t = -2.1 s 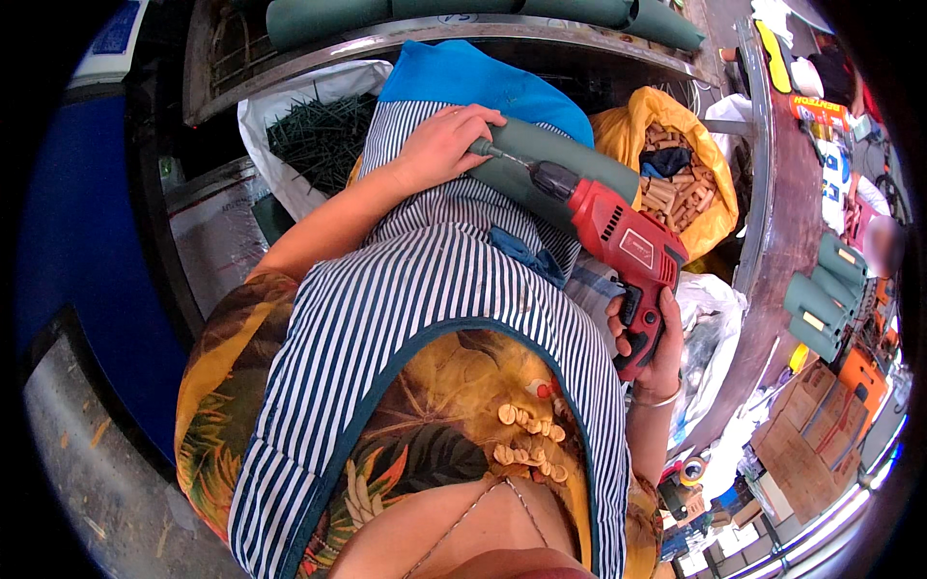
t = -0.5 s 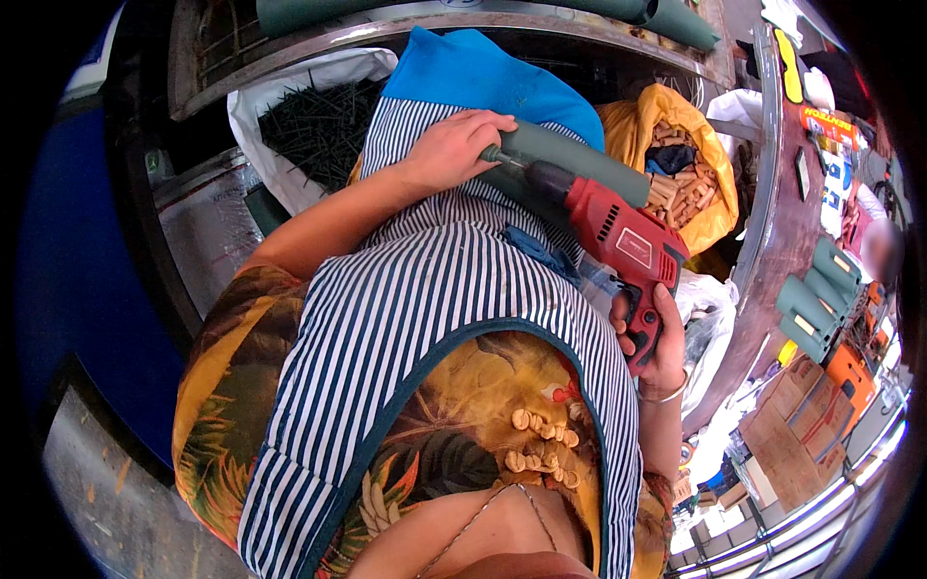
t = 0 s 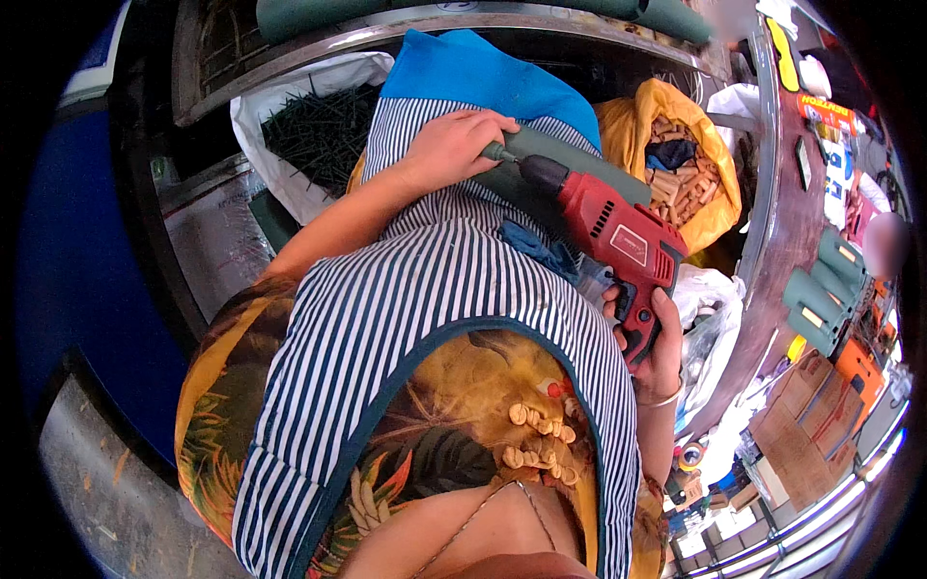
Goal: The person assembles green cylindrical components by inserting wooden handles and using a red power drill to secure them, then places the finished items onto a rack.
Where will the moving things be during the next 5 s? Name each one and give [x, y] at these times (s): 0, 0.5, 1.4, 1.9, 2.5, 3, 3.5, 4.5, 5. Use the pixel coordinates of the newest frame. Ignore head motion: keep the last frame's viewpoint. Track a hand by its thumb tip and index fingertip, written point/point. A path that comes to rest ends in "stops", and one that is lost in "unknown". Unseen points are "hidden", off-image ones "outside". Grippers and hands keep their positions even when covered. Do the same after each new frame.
green plastic jug body: [558, 171] [546, 177] [534, 169] [532, 152] [535, 158] [530, 159] [520, 158] [543, 140] [522, 160]
red power drill: [623, 237] [687, 290] [668, 220] stops
left hand: [493, 159]/[494, 141] [473, 157]/[479, 142] [475, 75]/[479, 87] [461, 71]/[463, 89] [467, 72]/[469, 90] [453, 72]/[460, 90] [421, 65]/[429, 94] [471, 108]/[475, 98] [451, 102]/[449, 113]
right hand: [661, 288]/[623, 273] [705, 342]/[679, 313] [733, 212]/[743, 212] [787, 175]/[801, 154] [780, 161]/[796, 166] [778, 160]/[800, 170] [776, 161]/[798, 177] [649, 250]/[669, 237] [647, 316]/[656, 312]

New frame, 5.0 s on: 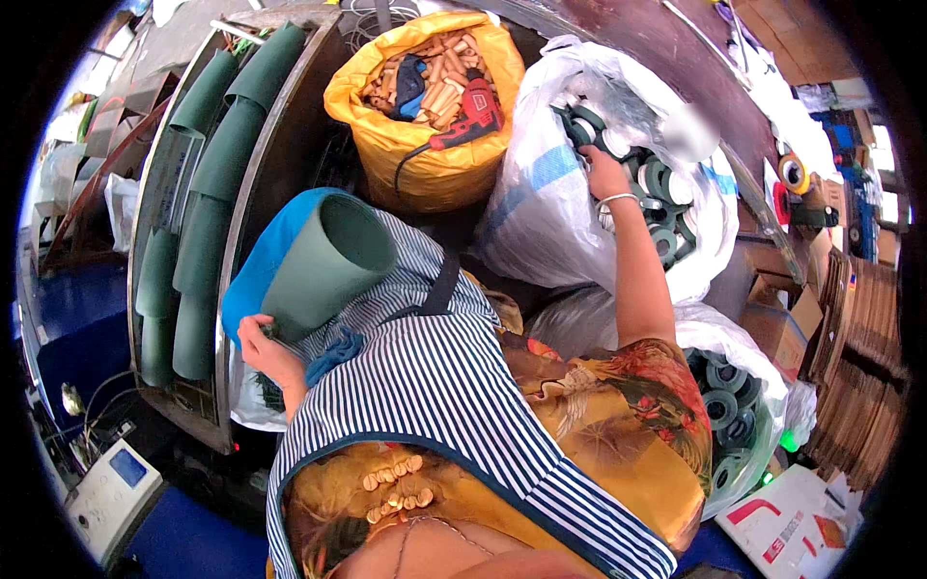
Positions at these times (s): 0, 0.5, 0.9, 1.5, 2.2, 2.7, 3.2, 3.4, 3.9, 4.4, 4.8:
green plastic jug body: [327, 269] [339, 276] [328, 293] [312, 270] [336, 257] [362, 253] [278, 194] [259, 153] [265, 162] [228, 171] [228, 174]
wooden handle: hidden hidden hidden [325, 239] [309, 295] [319, 303] [251, 264] [257, 215] [266, 227] [242, 226] [247, 225]
green and white collar insert: hidden hidden hidden hidden hidden hidden [582, 162] [599, 98] [302, 128] [272, 130] [277, 130]
left hand: [254, 320]/[265, 320] [240, 343]/[247, 315] [235, 346]/[240, 321] [237, 297]/[258, 267] [258, 290]/[274, 262] [309, 306]/[294, 285] [263, 261]/[272, 256] [272, 213]/[287, 194] [267, 196]/[294, 176] [248, 198]/[270, 183] [254, 192]/[273, 180]
right hand: [582, 166]/[585, 151] [530, 96]/[539, 78] [449, 108]/[440, 99] [340, 246]/[319, 223] [313, 303]/[312, 287] [410, 164]/[416, 144] [578, 162]/[593, 153] [595, 116]/[609, 84] [327, 138]/[304, 69] [333, 145]/[262, 179] [302, 155]/[263, 84]

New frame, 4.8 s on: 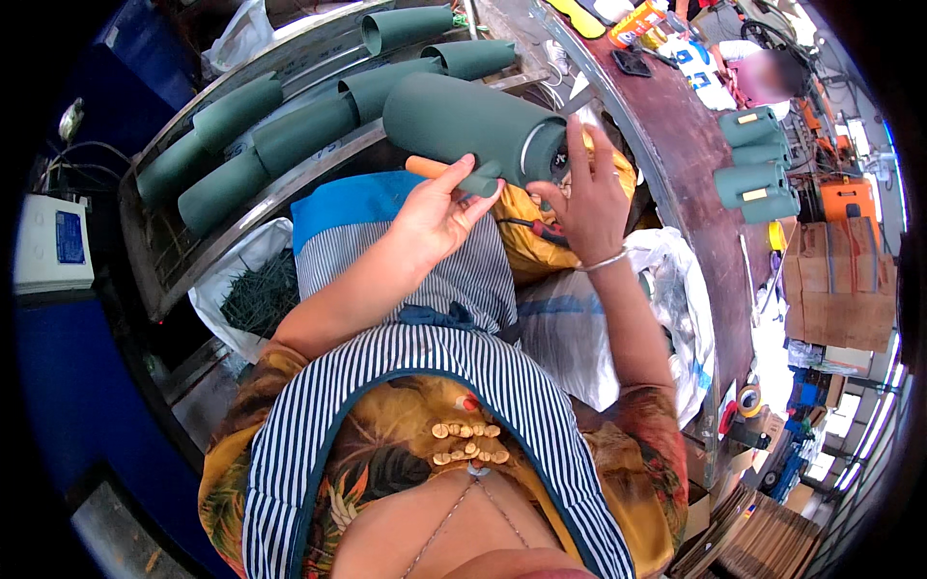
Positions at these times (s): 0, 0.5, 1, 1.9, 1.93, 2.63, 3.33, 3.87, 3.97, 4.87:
green plastic jug body: [471, 127] [455, 116] [441, 211] [347, 255] [349, 258] [424, 231] [419, 230] [412, 236] [427, 240] [746, 198]
wooden handle: [429, 168] [425, 180] [378, 152] [268, 228] [271, 232] [355, 177] [499, 278] [419, 184] [467, 263] [738, 213]
green and white collar insert: [547, 152] [534, 181] hidden hidden hidden hidden hidden hidden hidden hidden
green round base cap: hidden hidden hidden [477, 242] [482, 242] [542, 213] hidden hidden hidden hidden
left hand: [466, 157]/[477, 162] [461, 178]/[467, 173] [366, 170]/[367, 144] [251, 266]/[243, 241] [251, 270]/[243, 246] [313, 207]/[319, 185] [429, 293]/[441, 264] [378, 234]/[377, 206] [403, 271]/[409, 252] [319, 247]/[314, 219]
right hand: [538, 179]/[578, 123] [523, 197]/[545, 182] [629, 474]/[632, 480] [467, 273]/[472, 244] [466, 274]/[470, 246] [556, 253]/[545, 208] [516, 194]/[490, 191] [522, 201]/[491, 184] [499, 203]/[468, 199] [731, 184]/[739, 197]

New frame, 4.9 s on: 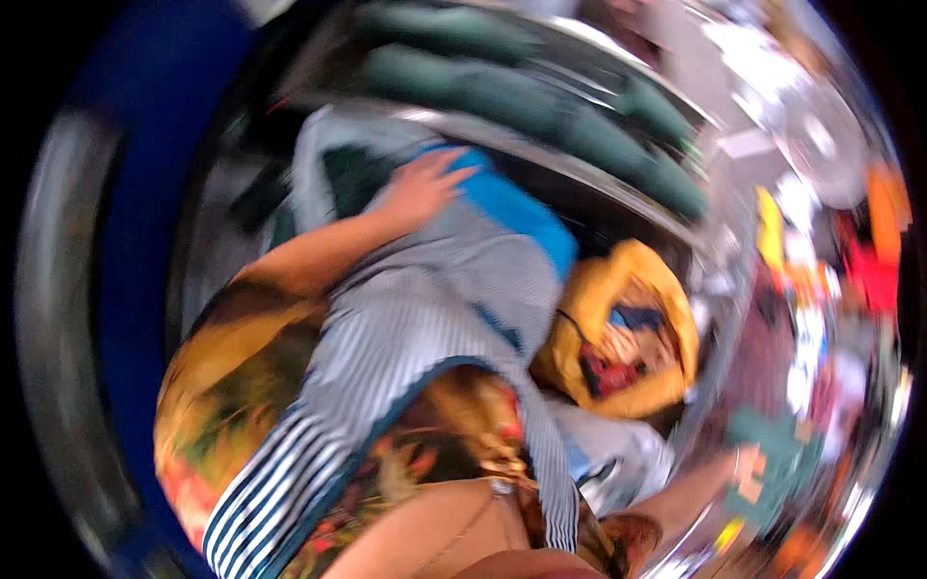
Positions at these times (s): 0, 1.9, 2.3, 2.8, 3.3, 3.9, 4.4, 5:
wooden handle: [750, 485] hidden hidden hidden [771, 481] stops
green plastic jug body: hidden [356, 182] [404, 172] [382, 161] [614, 50] [621, 80] stops
green plastic jug body: [485, 35] [485, 35] [485, 35] [485, 35] [485, 35] [485, 35] [534, 10] [465, 77]
left hand: [465, 198]/[485, 176] [293, 185]/[308, 183] [351, 166]/[374, 156] [321, 158]/[351, 149] [562, 14]/[550, 17] [597, 54]/[583, 50] [532, 12]/[539, 0] [468, 59]/[452, 33]
right hand: [765, 459]/[760, 474] [385, 231]/[387, 182] [389, 219]/[406, 181] [403, 201]/[419, 102] [567, 287]/[594, 262] [560, 301]/[572, 284] stops

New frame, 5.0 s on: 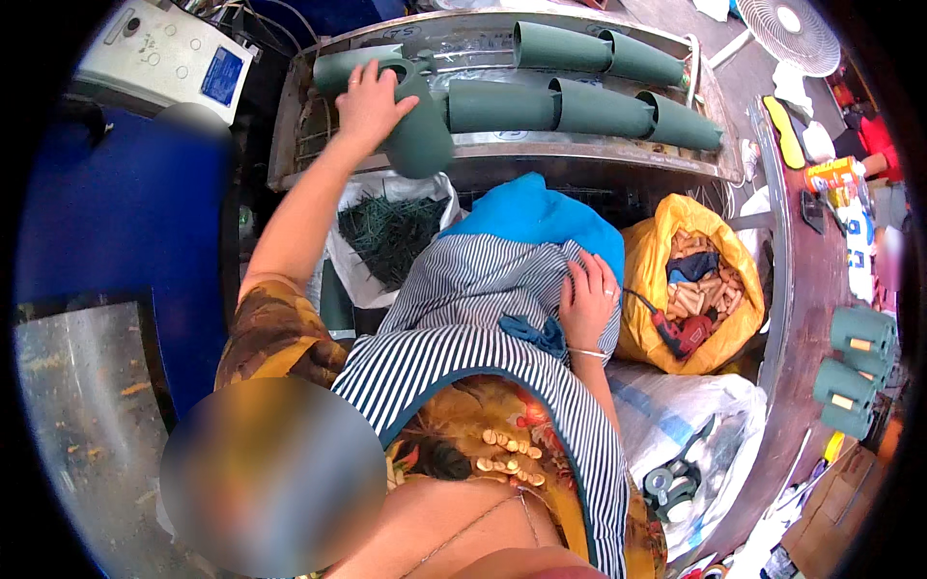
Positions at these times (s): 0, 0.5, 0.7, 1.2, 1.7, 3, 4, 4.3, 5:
red power drill: [691, 333] [691, 333] [691, 333] [691, 333] [691, 333] [691, 333] [693, 342] [703, 351] [629, 319]
green plastic jug body: [411, 122] [409, 126] [407, 119] [407, 134] [667, 232] [545, 249] [558, 264] [561, 265] [542, 279]
blue and dark gray cloth: [692, 268] [692, 268] [692, 268] [699, 282] [602, 214] [592, 330] [698, 258] stops
left hand: [411, 102]/[388, 85] [399, 87]/[387, 57] [388, 88]/[379, 59] [405, 101]/[388, 88] [591, 241]/[600, 202] [490, 156]/[498, 184] [487, 249]/[494, 234] [493, 256]/[500, 240] [495, 277]/[493, 261]
right hand: [570, 281]/[573, 267] [640, 290]/[654, 283] [694, 275]/[698, 279] [722, 278]/[720, 276] [568, 247]/[602, 211] [574, 369]/[583, 332] [685, 349]/[675, 344] [694, 366]/[689, 358] [680, 349]/[663, 339]

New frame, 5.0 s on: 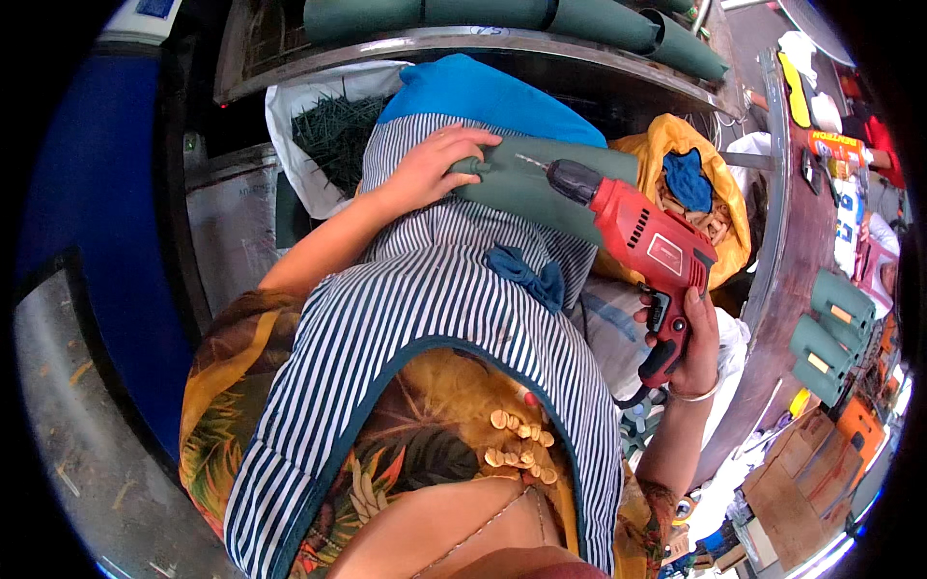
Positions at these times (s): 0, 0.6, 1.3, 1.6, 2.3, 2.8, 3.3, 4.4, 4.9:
red power drill: [652, 246] [648, 243] [656, 236] [633, 242] [653, 275] [661, 257] [666, 243] [659, 231] [646, 237]
green plastic jug body: [533, 185] [546, 178] [557, 177] [554, 187] [575, 185] [561, 191] [557, 190] [560, 195] [551, 199]
left hand: [475, 182]/[474, 163] [480, 184]/[481, 165] [491, 164]/[498, 143] [496, 175]/[501, 159] [523, 182]/[527, 152] [510, 180]/[512, 153] stops
right hand: [696, 285]/[673, 269] [694, 276]/[672, 263] [701, 277]/[673, 270] [687, 277]/[662, 266] [693, 315]/[666, 305] [707, 297]/[673, 289] [717, 274]/[683, 271] [706, 251]/[671, 258] [694, 271]/[660, 264]

